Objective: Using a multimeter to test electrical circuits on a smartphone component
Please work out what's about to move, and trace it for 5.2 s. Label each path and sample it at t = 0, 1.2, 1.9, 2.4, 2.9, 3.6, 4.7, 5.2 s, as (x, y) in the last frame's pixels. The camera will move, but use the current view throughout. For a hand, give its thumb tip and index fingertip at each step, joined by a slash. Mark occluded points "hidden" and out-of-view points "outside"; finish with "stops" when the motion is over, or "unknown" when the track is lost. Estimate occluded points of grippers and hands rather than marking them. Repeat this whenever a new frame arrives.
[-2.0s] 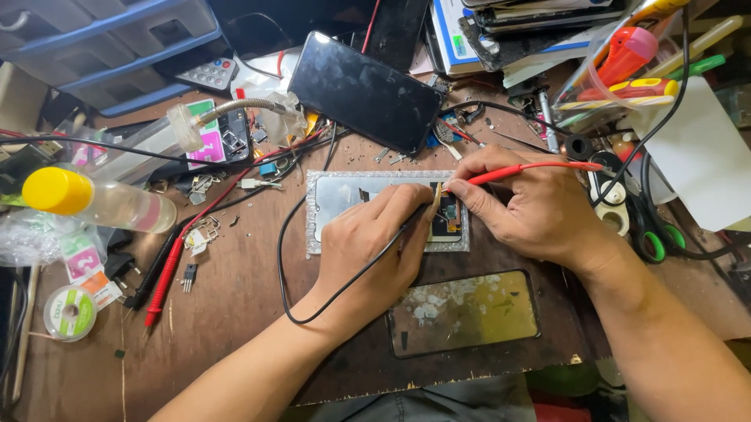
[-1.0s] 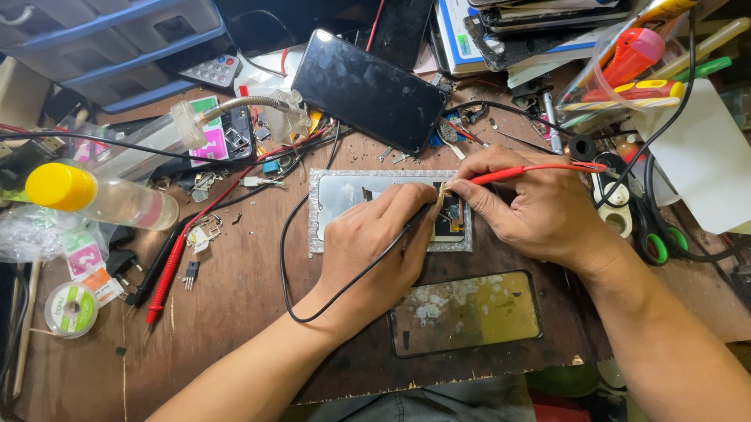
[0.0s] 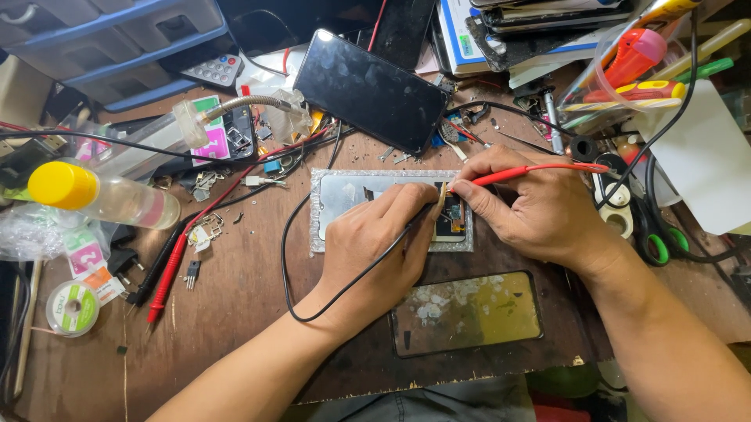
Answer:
red multimeter probe: (500, 176) (493, 180) (500, 194) stops
right hand: (459, 187)/(463, 181) (462, 189)/(459, 182) (468, 199)/(460, 189) stops

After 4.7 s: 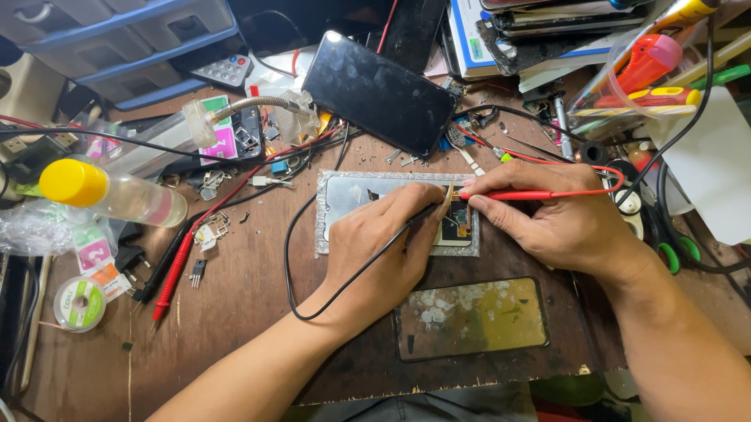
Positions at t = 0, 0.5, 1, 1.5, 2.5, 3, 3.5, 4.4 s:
black multimeter probe: (422, 213) (422, 212) (419, 213) (420, 213) (419, 217) (421, 212) (424, 210) (389, 212)
left hand: (440, 207)/(438, 204) (438, 208)/(436, 203) (434, 209)/(433, 208) (436, 209)/(435, 205) (438, 209)/(439, 208) (439, 207)/(443, 204) (438, 200)/(444, 197) (414, 204)/(416, 196)
right hand: (476, 202)/(467, 193) (475, 203)/(467, 191) (476, 203)/(468, 192) (475, 202)/(468, 191) (467, 193)/(462, 189) (474, 189)/(469, 182) (469, 187)/(462, 183) (478, 197)/(472, 187)

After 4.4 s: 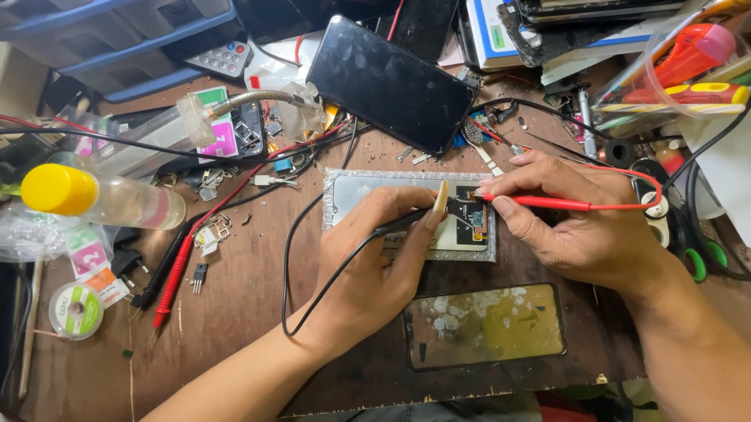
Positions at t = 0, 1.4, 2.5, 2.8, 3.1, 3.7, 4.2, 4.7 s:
red multimeter probe: (541, 203) (554, 205) (506, 212) (504, 213) stops
black multimeter probe: (402, 222) (393, 219) (411, 238) stops
left hand: (430, 213)/(432, 204) (419, 207)/(420, 193) (426, 221)/(426, 221) stops
right hand: (497, 203)/(492, 191) (510, 206)/(508, 194) (465, 217)/(456, 201) stops

